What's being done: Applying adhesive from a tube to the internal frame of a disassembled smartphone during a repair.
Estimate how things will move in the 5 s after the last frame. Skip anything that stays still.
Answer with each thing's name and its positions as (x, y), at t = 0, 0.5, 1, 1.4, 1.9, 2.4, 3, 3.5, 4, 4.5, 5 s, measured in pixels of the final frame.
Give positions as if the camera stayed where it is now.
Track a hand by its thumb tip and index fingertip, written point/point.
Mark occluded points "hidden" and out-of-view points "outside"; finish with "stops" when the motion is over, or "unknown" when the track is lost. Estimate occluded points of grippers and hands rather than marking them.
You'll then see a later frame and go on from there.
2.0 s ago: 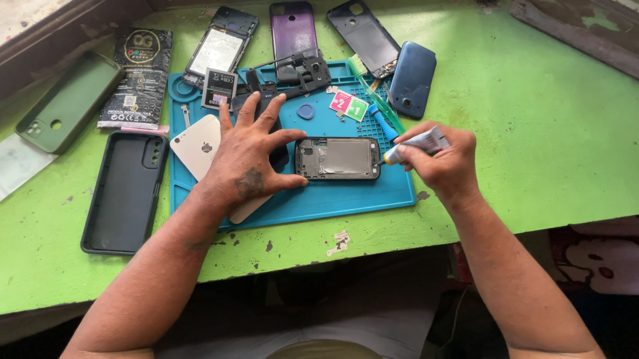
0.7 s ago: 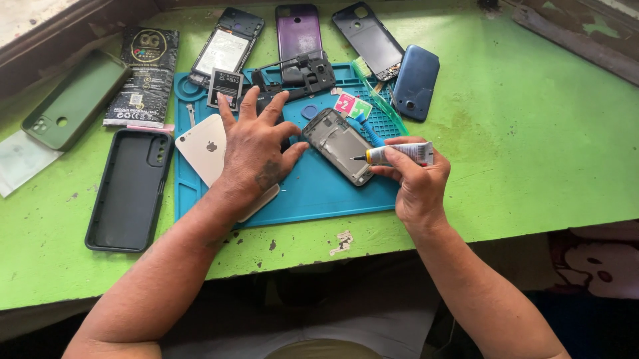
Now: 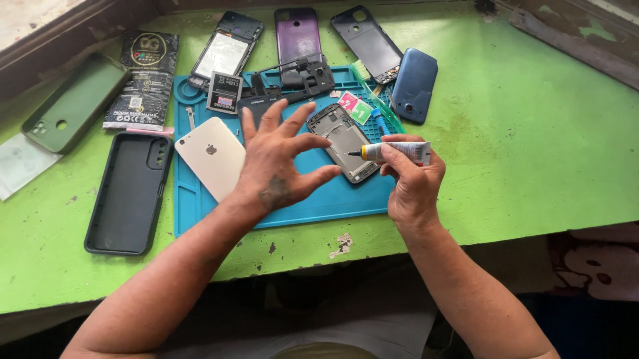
adhesive tube with yellow collar: (397, 152) (393, 149) (421, 136) (391, 149) (383, 154) (372, 144) (366, 144) (365, 151) (360, 154) stops
smartphone internal frame with grey metal plate: (345, 143) (345, 143) (345, 143) (348, 144) (337, 135) stops
left hand: (337, 170)/(328, 146) (344, 159)/(342, 156) (333, 143)/(315, 146) (350, 192)/(342, 119) (323, 181)/(316, 116) (329, 182)/(316, 134) (331, 179)/(315, 132) (322, 178)/(319, 136) (317, 165)/(319, 145) stops
right hand: (384, 147)/(388, 138) (379, 145)/(383, 137) (407, 131)/(415, 122) (374, 145)/(378, 137) (364, 150)/(367, 144) (350, 145)/(349, 142) (346, 149)/(349, 139) (346, 155)/(347, 148) (342, 156)/(339, 151) stops

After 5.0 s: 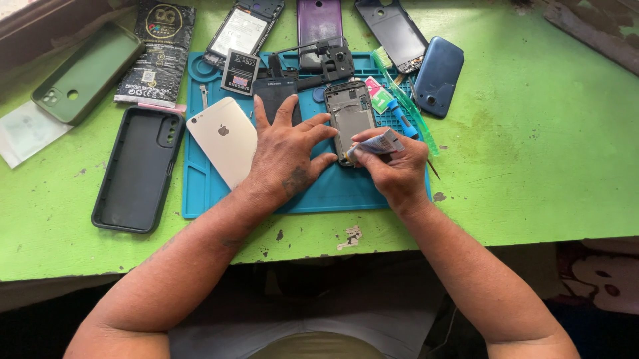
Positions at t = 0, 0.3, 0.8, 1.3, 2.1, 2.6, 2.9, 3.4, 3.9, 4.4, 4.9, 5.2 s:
adhesive tube with yellow collar: (376, 146) (378, 145) (379, 145) (383, 147) (385, 145) (386, 137) (387, 135) (383, 133) (385, 134) (397, 133) stops
left hand: (334, 153)/(334, 133) (334, 153)/(332, 133) (334, 153)/(333, 132) (334, 153)/(333, 133) (339, 155)/(333, 133) (341, 156)/(333, 133) (342, 156)/(334, 134) (346, 164)/(345, 145) (345, 170)/(352, 161) stops
right hand: (359, 147)/(356, 142) (359, 148)/(355, 141) (361, 148)/(357, 142) (364, 149)/(361, 142) (366, 149)/(363, 136) (370, 146)/(367, 127) (372, 145)/(369, 124) (368, 143)/(365, 125) (372, 144)/(368, 127) (381, 145)/(376, 126) stops

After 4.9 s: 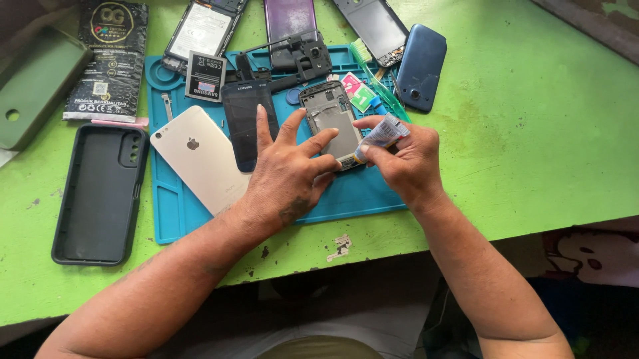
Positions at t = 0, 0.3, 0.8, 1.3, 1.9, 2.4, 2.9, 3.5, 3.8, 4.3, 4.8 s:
adhesive tube with yellow collar: (382, 135) (383, 135) (386, 135) (387, 133) (389, 132) (395, 130) (398, 129) (389, 129) (389, 129) (387, 123) (385, 119)
right hand: (367, 148)/(360, 128) (366, 148)/(360, 127) (371, 147)/(366, 126) (373, 145)/(367, 124) (372, 144)/(369, 123) (379, 142)/(376, 120) (383, 138)/(378, 119) (378, 135)/(369, 118) (379, 136)/(370, 118) (377, 128)/(368, 110) (374, 123)/(366, 106)

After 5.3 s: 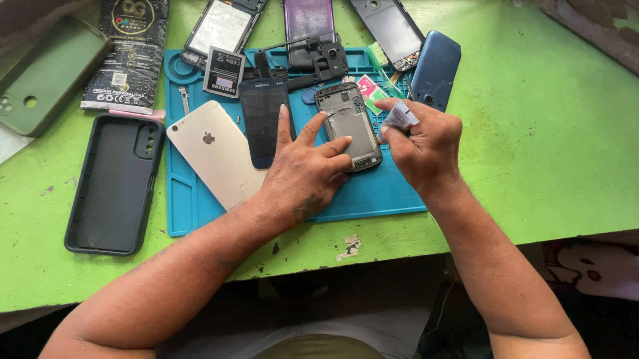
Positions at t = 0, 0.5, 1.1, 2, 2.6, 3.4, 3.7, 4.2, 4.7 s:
adhesive tube with yellow collar: (398, 119) (395, 112) (399, 113) (391, 112) (390, 105) (388, 102) (388, 107) (385, 96) (378, 87)
right hand: (387, 124)/(379, 107) (384, 118)/(377, 100) (388, 119)/(380, 101) (384, 116)/(373, 99) (380, 109)/(370, 91) (376, 102)/(367, 86) (375, 105)/(365, 89) (373, 93)/(362, 80) (370, 79)/(356, 69)

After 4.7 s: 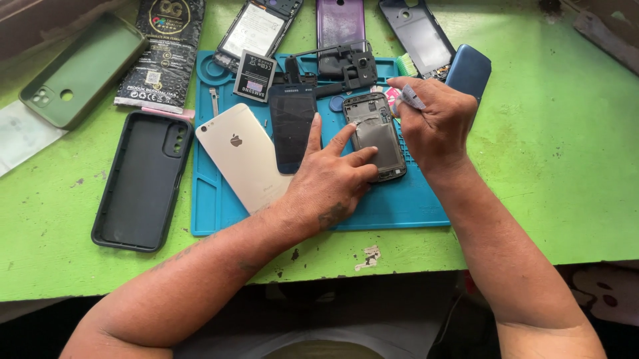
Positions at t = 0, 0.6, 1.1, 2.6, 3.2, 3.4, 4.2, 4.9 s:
adhesive tube with yellow collar: (410, 99) (409, 103) (404, 92) (394, 74) (390, 71) (388, 71) (437, 71) (445, 86)
right hand: (403, 91)/(389, 80) (402, 96)/(386, 88) (397, 85)/(383, 76) (392, 77)/(374, 60) (387, 72)/(370, 59) (385, 70)/(368, 58) (442, 65)/(426, 53) (459, 79)/(441, 63)

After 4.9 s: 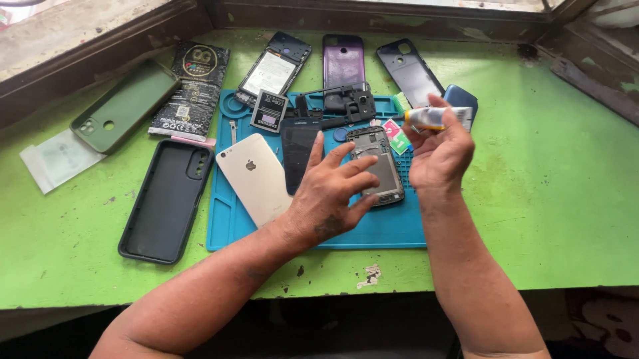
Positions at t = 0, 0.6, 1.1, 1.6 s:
adhesive tube with yellow collar: (437, 119) (398, 154) (388, 151) (414, 131)
left hand: (376, 197)/(376, 187) (361, 197)/(366, 136) (356, 212)/(334, 122) (347, 203)/(312, 111)
right hand: (449, 113)/(433, 99) (390, 147)/(383, 158) (361, 156)/(351, 148) (387, 124)/(386, 132)

